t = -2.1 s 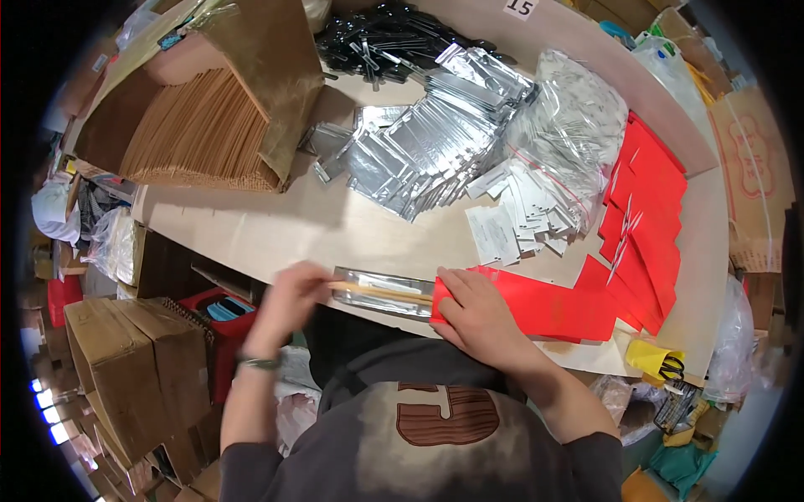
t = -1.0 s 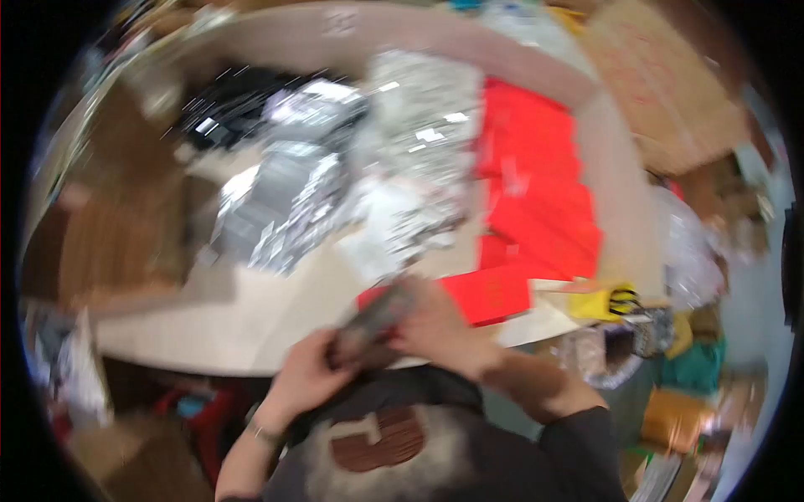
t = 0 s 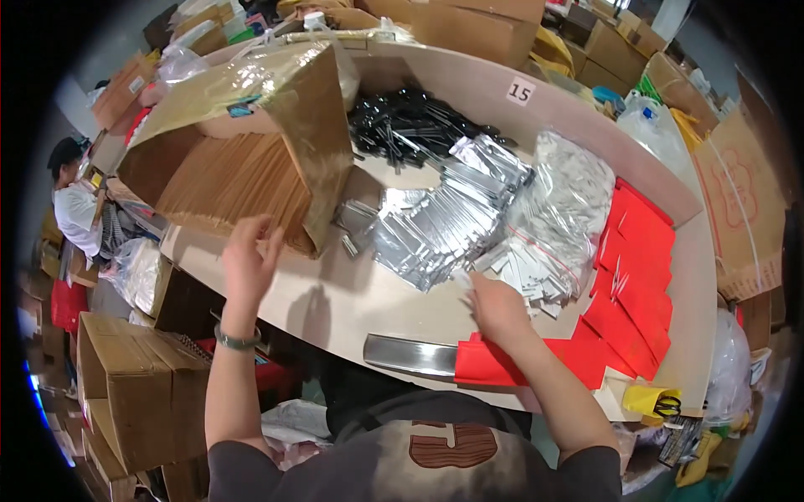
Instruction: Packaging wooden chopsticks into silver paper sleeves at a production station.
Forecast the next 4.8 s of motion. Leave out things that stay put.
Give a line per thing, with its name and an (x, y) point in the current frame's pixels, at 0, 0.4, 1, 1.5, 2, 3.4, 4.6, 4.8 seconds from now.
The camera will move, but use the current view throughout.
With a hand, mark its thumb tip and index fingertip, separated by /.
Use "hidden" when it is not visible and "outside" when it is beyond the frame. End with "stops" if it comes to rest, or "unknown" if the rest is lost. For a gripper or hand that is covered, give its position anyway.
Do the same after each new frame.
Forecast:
metal scoop guide: (411, 356) (411, 356) (411, 356) (405, 345) (532, 407) (406, 359) (391, 358) (391, 358)
red paper sleeve: (534, 363) (534, 363) (535, 368) (528, 372) (623, 349) hidden hidden hidden
red paper sleeve: hidden hidden hidden hidden (542, 366) (525, 367) (514, 378) (513, 381)
silver foil packet: hidden (407, 251) (413, 369) (436, 356) hidden hidden hidden hidden
small white packet: (462, 281) (385, 278) hidden hidden hidden hidden hidden hidden
left hand: (284, 242)/(275, 221) (303, 234)/(299, 230) (340, 360)/(342, 356) (437, 376)/(435, 332) (476, 418)/(485, 392) (477, 401)/(500, 335) (481, 392)/(516, 352) (481, 397)/(517, 354)
right hand: (462, 297)/(470, 295) (398, 280)/(396, 273) (453, 390)/(462, 370) (450, 375)/(452, 350) (494, 392)/(500, 358) (552, 337)/(567, 319) (536, 336)/(552, 325) (535, 362)/(550, 357)

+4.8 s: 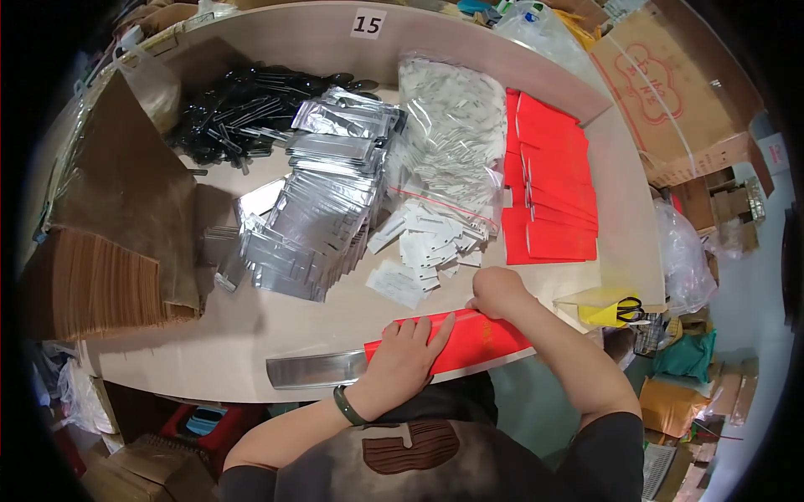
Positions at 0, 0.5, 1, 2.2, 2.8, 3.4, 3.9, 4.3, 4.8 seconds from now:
metal scoop guide: (318, 369) (318, 369) (318, 369) (318, 369) (318, 369) (311, 366) (455, 371) (361, 348) (333, 381)
red paper sleeve: (455, 343) (456, 337) (458, 328) (458, 328) (449, 336) (455, 339) (564, 259) hidden hidden
red paper sleeve: hidden hidden hidden hidden hidden hidden (478, 339) (475, 336) (450, 343)
pair of wooden chopsticks: hidden hidden hidden (223, 305) (307, 356) hidden hidden hidden hidden
silver foil packet: hidden hidden hidden (296, 247) (319, 373) hidden hidden hidden hidden
small white packet: hidden (468, 261) (310, 270) hidden hidden hidden hidden hidden hidden
left hand: (428, 370)/(448, 316) (435, 366)/(445, 312) (272, 355)/(260, 334) (251, 352)/(249, 348) (260, 387)/(259, 391) (367, 377)/(342, 338) (411, 415)/(412, 379) (345, 383)/(329, 353) (322, 370)/(300, 328)
right hand: (471, 308)/(484, 297) (463, 267)/(469, 262) (314, 274)/(327, 249) (294, 274)/(298, 266) (355, 376)/(348, 356) (379, 365)/(366, 346) (437, 374)/(425, 333) (397, 345)/(413, 341) (397, 241)/(389, 231)

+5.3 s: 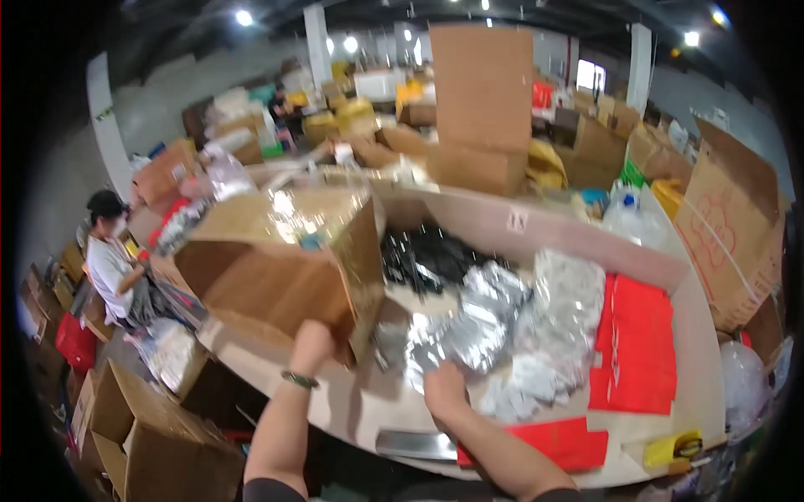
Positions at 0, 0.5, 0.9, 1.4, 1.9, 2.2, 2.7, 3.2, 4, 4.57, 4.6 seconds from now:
metal scoop guide: (417, 446) (417, 446) (417, 446) (417, 446) (453, 427) (498, 448) (437, 450) (417, 440) stops
red paper sleeve: (530, 443) (523, 447) (525, 439) (525, 448) (620, 395) hidden hidden hidden hidden hidden hidden
pair of wooden chopsticks: hidden hidden (381, 433) (436, 427) hidden hidden hidden hidden hidden hidden hidden
pair of wooden chopsticks: hidden hidden hidden hidden hidden hidden hidden hidden (370, 368) (436, 427) (438, 431)
silver foil packet: (433, 365) (409, 444) (419, 442) (434, 437) hidden hidden hidden hidden hidden hidden hidden
silver foil packet: hidden hidden hidden hidden hidden hidden hidden (457, 357) (425, 442) (435, 436) (436, 439)
left hand: (334, 334)/(327, 334) (329, 332)/(329, 325) (347, 428)/(352, 426) (434, 444)/(432, 426) (430, 467)/(422, 449) (455, 483)/(457, 464) (427, 465)/(439, 437) (318, 331)/(315, 330) (344, 394)/(347, 396) (429, 431)/(423, 422) (436, 435)/(432, 425)
right hand: (431, 379)/(433, 377) (423, 443)/(424, 435) (465, 465)/(472, 443) (457, 463)/(464, 439) (549, 435)/(559, 417) (491, 456)/(506, 440) (464, 444)/(466, 440) (458, 376)/(457, 369) (451, 451)/(459, 435) stops

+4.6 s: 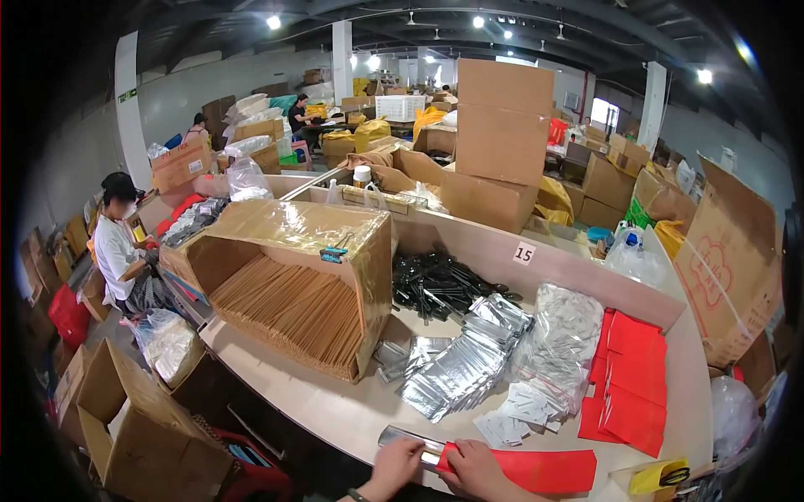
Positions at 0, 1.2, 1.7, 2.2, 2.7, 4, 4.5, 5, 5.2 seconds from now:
metal scoop guide: (415, 447) (443, 468) (412, 459) (412, 459) (412, 459) (476, 470) (443, 459) (410, 467) (408, 465)
red paper sleeve: hidden (538, 474) (518, 466) (518, 466) (518, 467) hidden hidden hidden hidden
red paper sleeve: hidden hidden hidden hidden hidden (537, 466) (536, 472) (515, 467) (515, 467)
silver foil packet: hidden hidden hidden (450, 379) (406, 458) hidden hidden hidden hidden
left hand: (429, 453)/(425, 444) (400, 489)/(408, 461) (331, 390)/(341, 386) (344, 345)/(345, 344) (349, 420)/(352, 419) (456, 500)/(461, 474) (422, 474)/(421, 447) (401, 448)/(405, 415) (337, 358)/(332, 344)
right hand: (445, 474)/(452, 456) (473, 469)/(482, 471) (533, 412)/(532, 406) (445, 395)/(447, 392) (420, 457)/(416, 447) (500, 491)/(506, 464) (473, 467)/(488, 472) (526, 421)/(525, 408) (517, 406)/(517, 399)

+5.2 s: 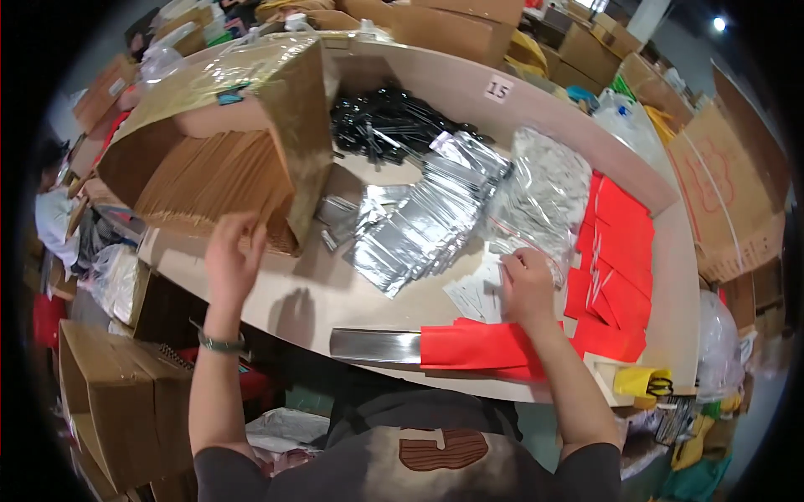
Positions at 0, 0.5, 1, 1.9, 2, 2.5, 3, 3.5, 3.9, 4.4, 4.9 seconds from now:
metal scoop guide: (376, 346) (376, 346) (376, 346) (412, 312) (425, 328) (414, 338) (407, 344) (403, 351) (375, 347) stops
red paper sleeve: (496, 348) (496, 348) (497, 341) (614, 308) (616, 298) hidden hidden hidden hidden hidden hidden
pair of wooden chopsticks: hidden hidden hidden hidden hidden hidden hidden hidden hidden (242, 169) (406, 342)
silver foil packet: hidden (393, 257) (380, 347) hidden hidden hidden hidden hidden hidden hidden hidden
silver foil packet: hidden hidden hidden hidden hidden hidden hidden hidden (419, 248) (377, 345) hidden
small white packet: (500, 261) (367, 288) hidden hidden hidden hidden hidden hidden hidden hidden hidden
left hand: (268, 234)/(260, 218) (268, 224)/(268, 222) (305, 346)/(307, 342) (385, 350)/(375, 331) (408, 375)/(401, 353) (386, 368)/(378, 342) (378, 373)/(374, 338) (387, 355)/(392, 309) (257, 218)/(255, 210) (238, 211)/(243, 212) (392, 351)/(392, 340)
right hand: (496, 273)/(496, 265) (375, 293)/(375, 287) (429, 369)/(435, 350) (550, 313)/(557, 309) (530, 349)/(534, 331) (446, 351)/(467, 353) (448, 349)/(458, 347) (490, 273)/(492, 269) (413, 268)/(414, 263) (394, 341)/(396, 325) (425, 379)/(429, 355)

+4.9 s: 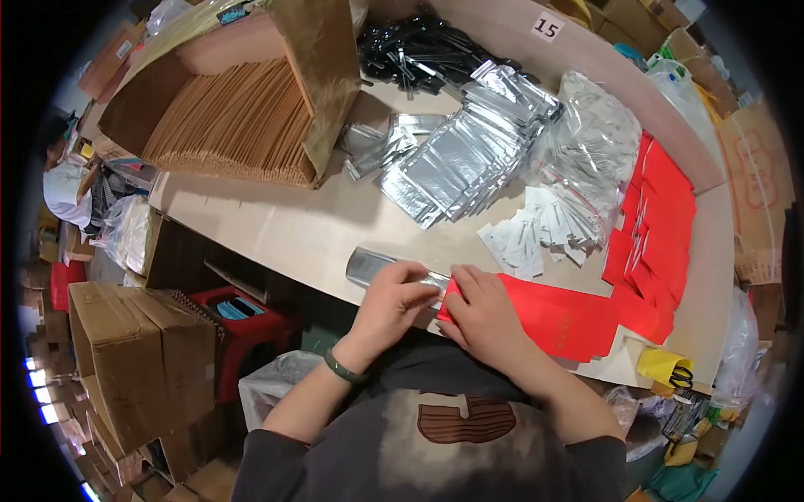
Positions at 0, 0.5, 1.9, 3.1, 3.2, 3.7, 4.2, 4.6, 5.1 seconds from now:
metal scoop guide: (392, 276) (427, 299) (446, 296) (403, 287) (403, 287) (403, 287) (410, 279) (441, 259) (514, 314)
red paper sleeve: (534, 314) (557, 309) hidden hidden hidden hidden hidden hidden hidden
red paper sleeve: hidden hidden (555, 280) (543, 314) (543, 314) (531, 321) (551, 318) (574, 315) hidden
pair of wooden chopsticks: hidden hidden hidden hidden (260, 109) (416, 288) (438, 273) hidden hidden
silver foil packet: hidden hidden hidden (417, 199) (404, 233) (415, 296) hidden hidden hidden
left hand: (416, 293)/(417, 280) (404, 303)/(410, 277) (407, 325)/(400, 291) (266, 149)/(269, 143) (255, 145)/(256, 140) (389, 288)/(392, 281) (421, 302)/(432, 236) (449, 307)/(462, 240) (467, 356)/(478, 332)
right hand: (449, 327)/(457, 300) (477, 310)/(480, 288) (486, 300)/(500, 298) (424, 220)/(424, 209) (421, 250)/(420, 237) (444, 329)/(455, 301) (458, 316)/(449, 280) (486, 307)/(486, 263) (510, 343)/(525, 308)

